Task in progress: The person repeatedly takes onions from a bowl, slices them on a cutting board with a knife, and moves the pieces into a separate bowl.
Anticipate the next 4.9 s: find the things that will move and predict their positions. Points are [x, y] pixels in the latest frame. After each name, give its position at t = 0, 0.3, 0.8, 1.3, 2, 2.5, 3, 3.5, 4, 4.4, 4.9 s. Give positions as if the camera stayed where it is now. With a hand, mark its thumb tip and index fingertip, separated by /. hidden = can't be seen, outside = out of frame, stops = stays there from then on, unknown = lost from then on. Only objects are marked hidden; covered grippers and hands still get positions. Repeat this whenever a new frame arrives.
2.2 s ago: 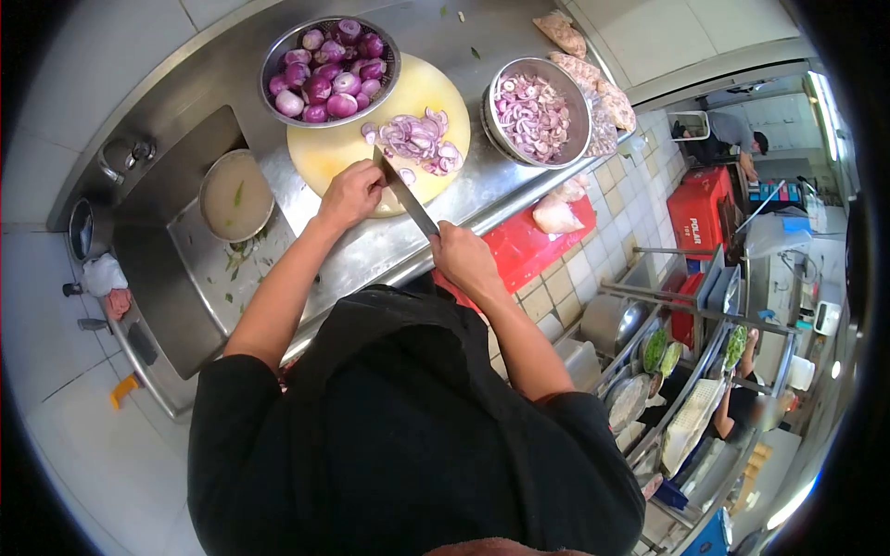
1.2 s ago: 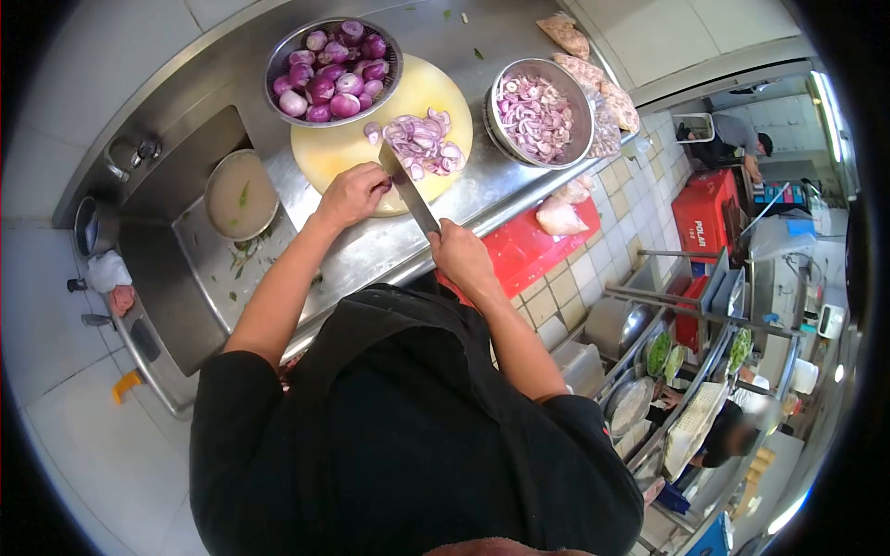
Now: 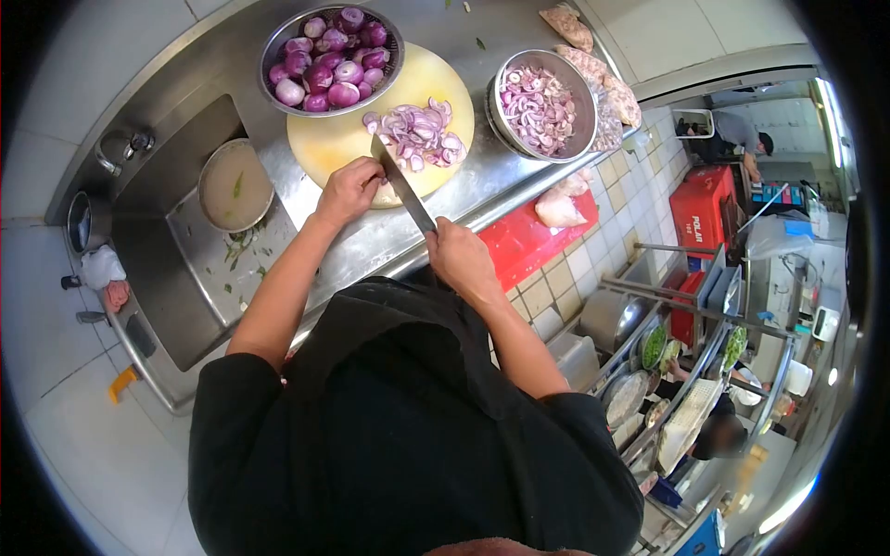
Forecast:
steel cleaver with wooden handle: [406, 192] [407, 196] [406, 199] [411, 185] [417, 164] [403, 191] [389, 185] [404, 185] stops
pale purple peeled onion: hidden hidden hidden hidden [365, 116] [370, 179] stops
left hand: [378, 180]/[380, 175] [378, 181]/[379, 174] [343, 95]/[342, 82] [331, 99]/[345, 86] [372, 128]/[371, 102] [370, 191]/[365, 172] [371, 195]/[370, 180] stops
right hand: [431, 233]/[440, 236] [429, 237]/[439, 241] [436, 235]/[446, 236] [433, 223]/[444, 225] [435, 200]/[445, 203] [428, 235]/[442, 238] [407, 228]/[417, 228] [425, 226]/[436, 228] stops

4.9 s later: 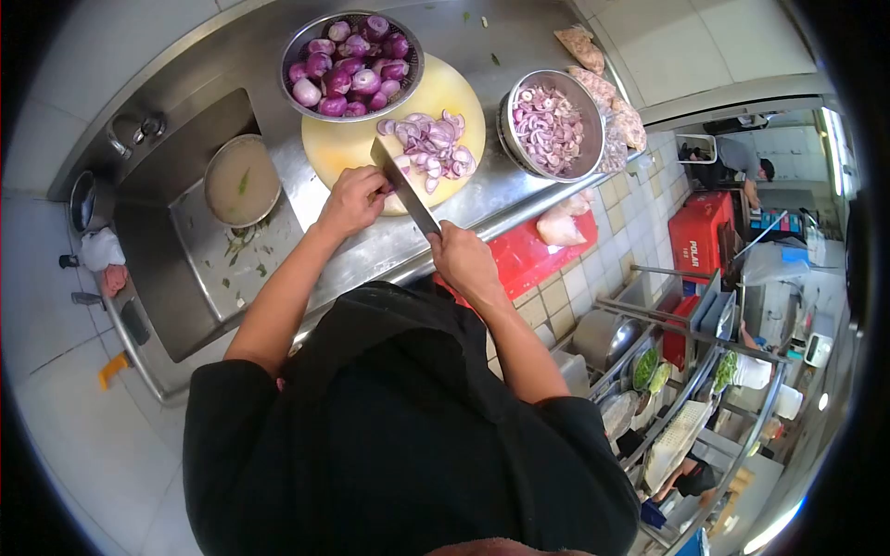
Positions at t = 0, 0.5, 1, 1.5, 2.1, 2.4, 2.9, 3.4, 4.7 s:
steel cleaver with wooden handle: [409, 195] [425, 185] [418, 193] [414, 192] [416, 197] [404, 193] [451, 205] [440, 171] [422, 191]
small red onion chunk: hidden hidden hidden hidden hidden hidden [395, 145] [392, 170] [397, 190]
left hand: [379, 197]/[382, 189] [394, 192]/[387, 177] [389, 192]/[389, 186] [388, 192]/[389, 185] [387, 191]/[388, 186] [388, 191]/[389, 184] [394, 154]/[403, 138] [394, 174]/[394, 164] [395, 199]/[395, 191]
right hand: [431, 237]/[441, 240] [442, 224]/[452, 229] [438, 236]/[447, 239] [435, 234]/[445, 238] [441, 238]/[450, 243] [427, 230]/[438, 233] [479, 241]/[485, 244] [467, 202]/[471, 201] [457, 224]/[465, 225]

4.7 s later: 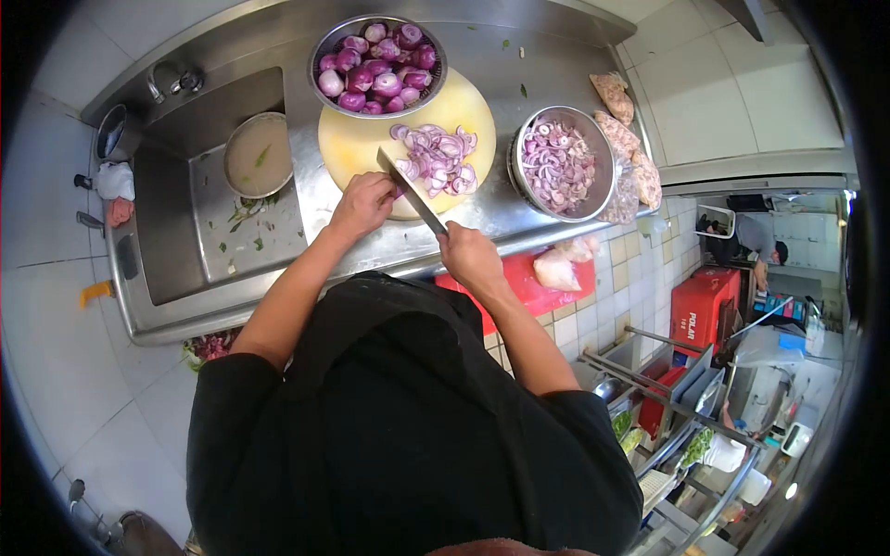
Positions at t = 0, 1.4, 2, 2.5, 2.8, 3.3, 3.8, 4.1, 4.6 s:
steel cleaver with wooden handle: [416, 197] [419, 203] [417, 200] [447, 190] [471, 206] [495, 210] [436, 211] [453, 210] [568, 213]
pile of sliced red onion: [437, 158] [437, 158] [437, 158] [437, 158] [438, 150] [431, 158] [425, 150] [430, 144] [553, 148]
left hand: [390, 200]/[391, 192] [397, 196]/[398, 190] [392, 193]/[394, 187] [394, 186]/[393, 174] [455, 223]/[462, 177] [434, 204]/[421, 138] [450, 168]/[445, 143] [460, 156]/[457, 135] [573, 156]/[571, 140]
right hand: [442, 237]/[451, 240] [439, 242]/[446, 245] [438, 241]/[446, 244] [474, 234]/[487, 231] [501, 234]/[501, 226] [498, 246]/[498, 252] [440, 238]/[444, 245] [458, 238]/[456, 242] [554, 243]/[552, 244]

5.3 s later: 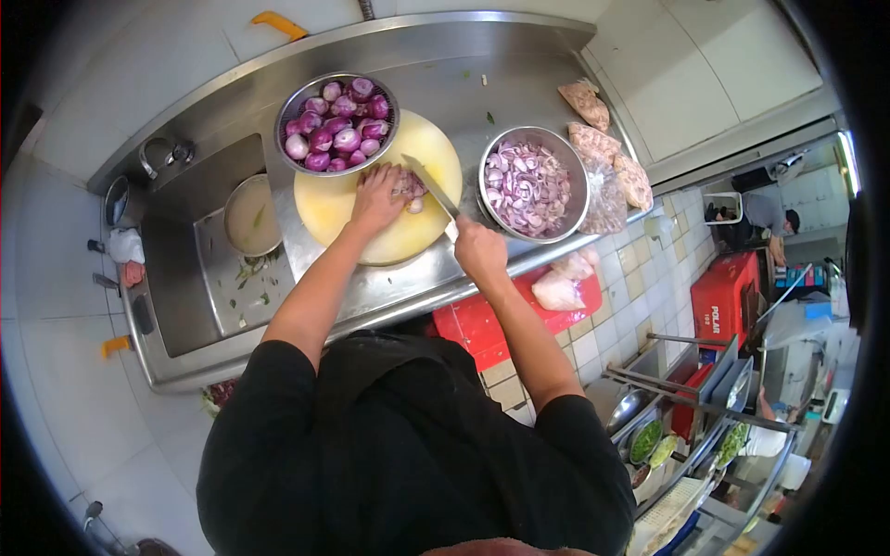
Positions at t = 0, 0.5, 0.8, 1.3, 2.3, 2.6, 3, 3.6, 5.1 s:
steel cleaver with wooden handle: [435, 193] [450, 239] [392, 255] [514, 238] [439, 232] [437, 232] [437, 234] [438, 235] [407, 237]
small bunch of onion slices: [407, 188] [388, 220] [378, 218] [534, 184] hidden hidden hidden hidden hidden
peeled purple onion: hidden hidden hidden hidden hidden hidden hidden [328, 114] [390, 236]
left hand: [406, 196]/[395, 166] [403, 224]/[382, 195] [395, 214]/[378, 193] [537, 185]/[532, 167] [331, 154]/[325, 140] [324, 146]/[317, 120] [313, 155]/[305, 128] [335, 126]/[337, 108] [389, 242]/[390, 230]
right hand: [465, 233]/[464, 230] [456, 271]/[459, 277] [394, 279]/[398, 283] [498, 264]/[501, 268] [450, 268]/[461, 273] [444, 273]/[455, 276] [444, 274]/[455, 277] [442, 276]/[452, 279] [425, 279]/[433, 283]

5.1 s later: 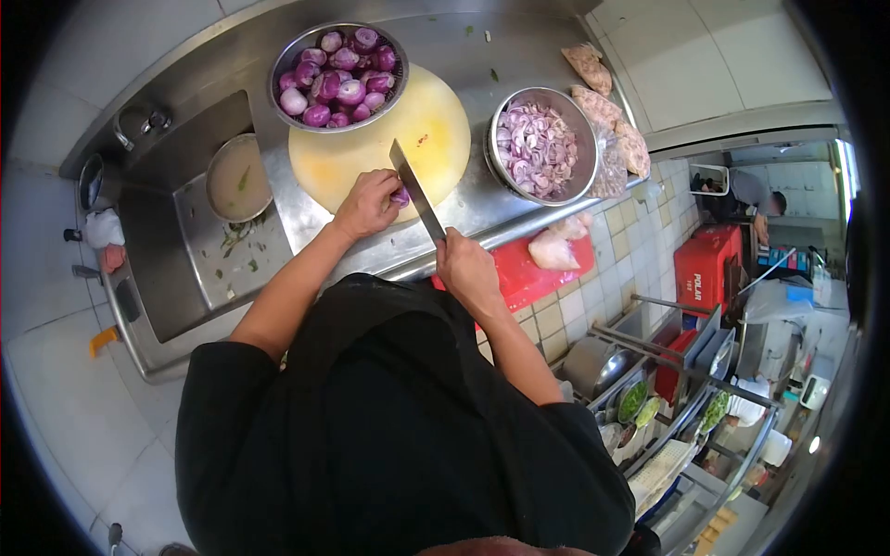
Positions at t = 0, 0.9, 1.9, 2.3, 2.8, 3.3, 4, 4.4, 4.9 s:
steel cleaver with wooden handle: [420, 197] [418, 194] [402, 195] [403, 195] [406, 202] [418, 173] [412, 189] [400, 196] [386, 202]
peeled purple onion: [399, 196] [388, 187] [386, 192] [385, 191] [385, 194] [388, 186] [422, 178] stops
dark red peeled onion: hidden hidden hidden hidden hidden hidden [343, 105] [371, 195] [374, 195]
left hand: [398, 203]/[398, 189] [393, 188]/[384, 173] [383, 197]/[385, 190] [383, 195]/[383, 187] [381, 195]/[382, 187] [387, 181]/[388, 173] [348, 120]/[352, 88] [371, 210]/[367, 180] [369, 210]/[371, 192]
right hand: [440, 242]/[448, 246] [435, 231]/[444, 235] [428, 233]/[437, 237] [424, 235]/[432, 239] [431, 242]/[440, 247] [434, 216]/[444, 223] [430, 224]/[439, 224] [425, 238]/[435, 241] [410, 245]/[415, 245]

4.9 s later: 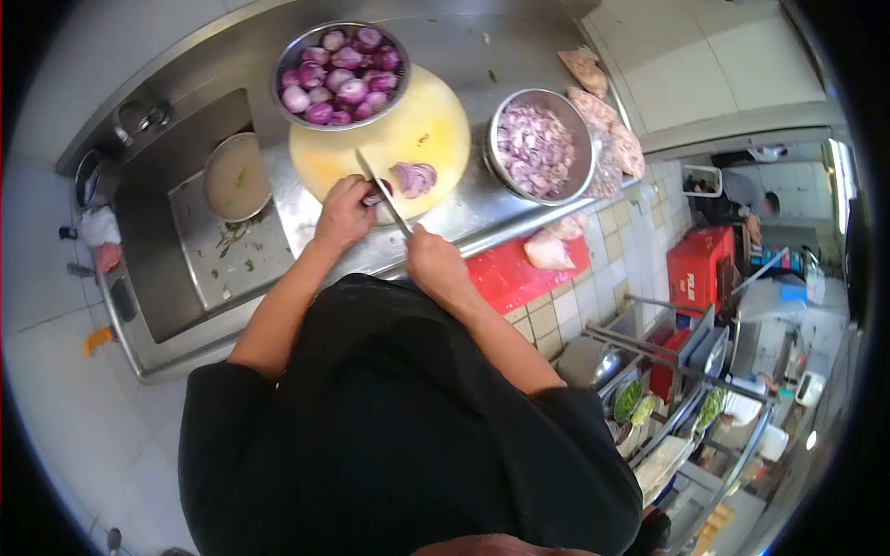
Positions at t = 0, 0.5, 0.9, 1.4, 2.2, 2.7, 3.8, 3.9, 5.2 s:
steel cleaver with wooden handle: [388, 200] [406, 186] [393, 193] [389, 193] [387, 198] [408, 190] [397, 192] [399, 190] [403, 200]
left hand: [371, 208]/[373, 190] [374, 204]/[375, 186] [371, 208]/[373, 199] [373, 206]/[374, 201] [372, 208]/[373, 196] [386, 196]/[381, 181] stops
right hand: [412, 243]/[417, 243] [425, 221]/[435, 223] [418, 234]/[425, 236] [417, 233]/[422, 236] [410, 235]/[422, 235] [427, 227]/[437, 230] [419, 231]/[427, 234] [421, 230]/[429, 233] [424, 240]/[434, 243]

